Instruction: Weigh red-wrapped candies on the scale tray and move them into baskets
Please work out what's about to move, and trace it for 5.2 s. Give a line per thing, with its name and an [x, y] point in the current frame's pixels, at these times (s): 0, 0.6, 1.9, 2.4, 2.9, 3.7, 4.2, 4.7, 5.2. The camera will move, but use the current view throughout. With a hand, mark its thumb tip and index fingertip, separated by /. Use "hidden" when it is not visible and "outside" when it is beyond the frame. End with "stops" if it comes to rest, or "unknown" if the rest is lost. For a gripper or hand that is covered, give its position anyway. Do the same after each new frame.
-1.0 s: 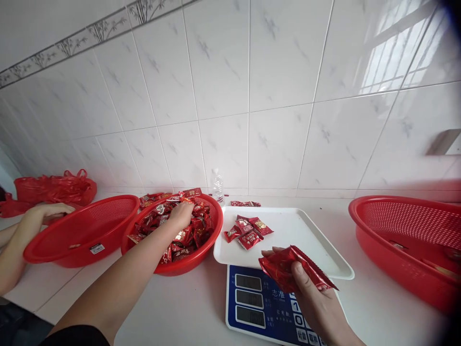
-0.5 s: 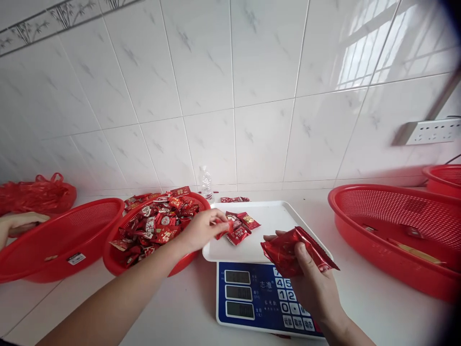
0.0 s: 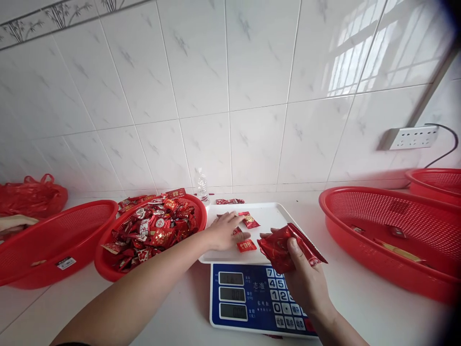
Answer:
large red snack packet with gold print: [290, 248] [292, 247] [239, 282] [235, 293] [232, 290] [236, 285] [242, 283] [293, 232] [289, 233]
handful of small red candies: [241, 240] [241, 240] [241, 240] [241, 240] [241, 240] [241, 240] [241, 240] [237, 234] [235, 224]
left hand: [253, 233]/[244, 215] [249, 222]/[245, 226] [231, 289]/[234, 292] [226, 292]/[225, 301] [205, 264]/[220, 273] [189, 238]/[199, 241] [240, 286]/[243, 289] [254, 253]/[240, 212] [244, 228]/[238, 224]
right hand: [287, 236]/[270, 232] [289, 237]/[270, 235] [250, 286]/[243, 293] [247, 292]/[246, 307] [251, 291]/[243, 300] [255, 282]/[247, 293] [243, 295]/[241, 291] [307, 232]/[290, 237] [304, 232]/[289, 242]

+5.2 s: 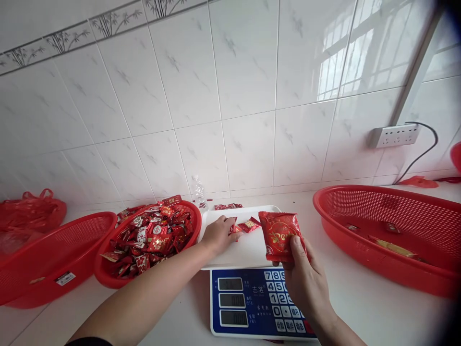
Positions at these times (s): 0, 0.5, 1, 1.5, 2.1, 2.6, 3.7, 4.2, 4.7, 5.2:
large red snack packet with gold print: [280, 235] [280, 237] [276, 239] [273, 241] [275, 239] [267, 242] [232, 246] stops
handful of small red candies: [232, 230] [195, 200] [68, 217] hidden hidden hidden hidden hidden hidden hidden
small red candy with gold emblem: [250, 225] [250, 225] [250, 225] [250, 225] [247, 228] [96, 208] hidden hidden hidden hidden
red and yellow candy: hidden hidden hidden hidden hidden hidden hidden hidden [172, 229] [191, 217]
left hand: [241, 233]/[235, 229] [203, 195]/[197, 199] [82, 215]/[73, 218] [139, 212]/[137, 208] [244, 230]/[249, 229] [97, 211]/[96, 208] [189, 244]/[192, 225] [180, 236]/[187, 230] [176, 219]/[178, 211] [191, 209]/[193, 202]

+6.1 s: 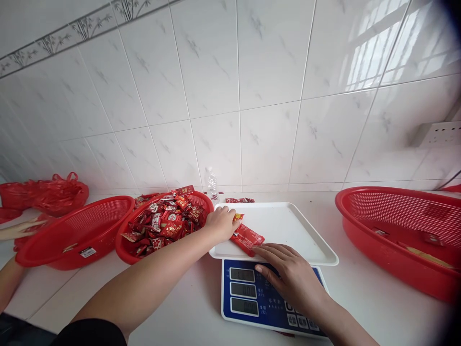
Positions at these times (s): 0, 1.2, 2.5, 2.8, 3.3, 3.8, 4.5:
left hand: [242, 220]/[236, 217] [176, 220]/[175, 209] [229, 218]/[231, 217] [219, 213]/[223, 203] [182, 217]/[178, 215] [174, 209]/[178, 209] [189, 222]/[189, 217]

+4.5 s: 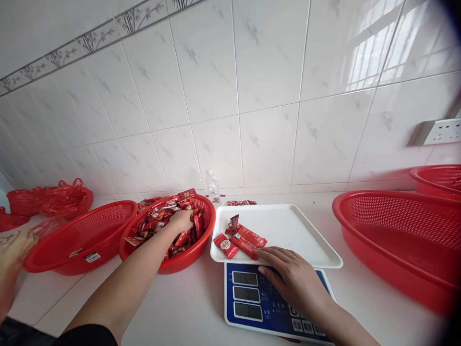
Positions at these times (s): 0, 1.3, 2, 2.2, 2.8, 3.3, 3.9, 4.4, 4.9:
large red snack packet with gold print: [248, 240] [248, 240] [248, 240] [248, 240] [248, 240] [248, 240] [248, 240] [244, 236] [361, 221]
left hand: [191, 225]/[192, 221] [221, 203]/[223, 198] [194, 229]/[193, 229] [196, 233]/[195, 231] [207, 200]/[203, 208] [261, 244]/[254, 226] [210, 242]/[216, 236] [213, 243]/[218, 234] [209, 242]/[212, 229]
right hand: [261, 264]/[254, 253] [262, 263]/[254, 253] [264, 260]/[255, 252] [265, 259]/[256, 251] [268, 259]/[258, 254] [269, 259]/[258, 253] [269, 248]/[262, 238] [251, 236]/[249, 226] [363, 210]/[374, 209]

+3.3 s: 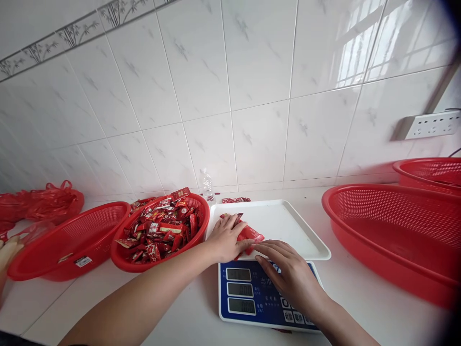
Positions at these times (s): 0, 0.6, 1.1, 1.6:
large red snack packet with gold print: [249, 236] [249, 236] [237, 233] [349, 214]
left hand: [254, 240]/[247, 222] [203, 240]/[209, 234] [206, 241]/[212, 232] [202, 240]/[205, 228]
right hand: [260, 254]/[250, 249] [261, 244]/[254, 234] [244, 233]/[242, 222] [349, 203]/[359, 202]

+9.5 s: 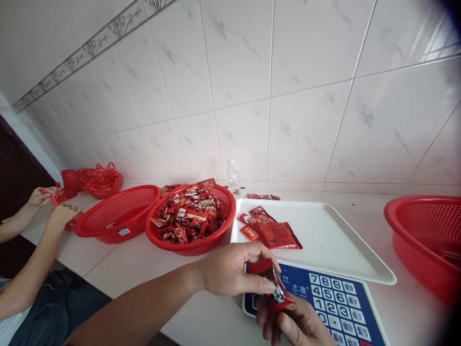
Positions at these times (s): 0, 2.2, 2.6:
shiny dark red packet: [272, 285] [265, 310] [268, 311]
bunch of flat red packets: [274, 232] [149, 194] hidden
left hand: [281, 293]/[282, 280] [157, 192]/[156, 193] [262, 241]/[260, 219]
right hand: [276, 313]/[259, 322] [263, 331]/[262, 334] [270, 337]/[270, 335]

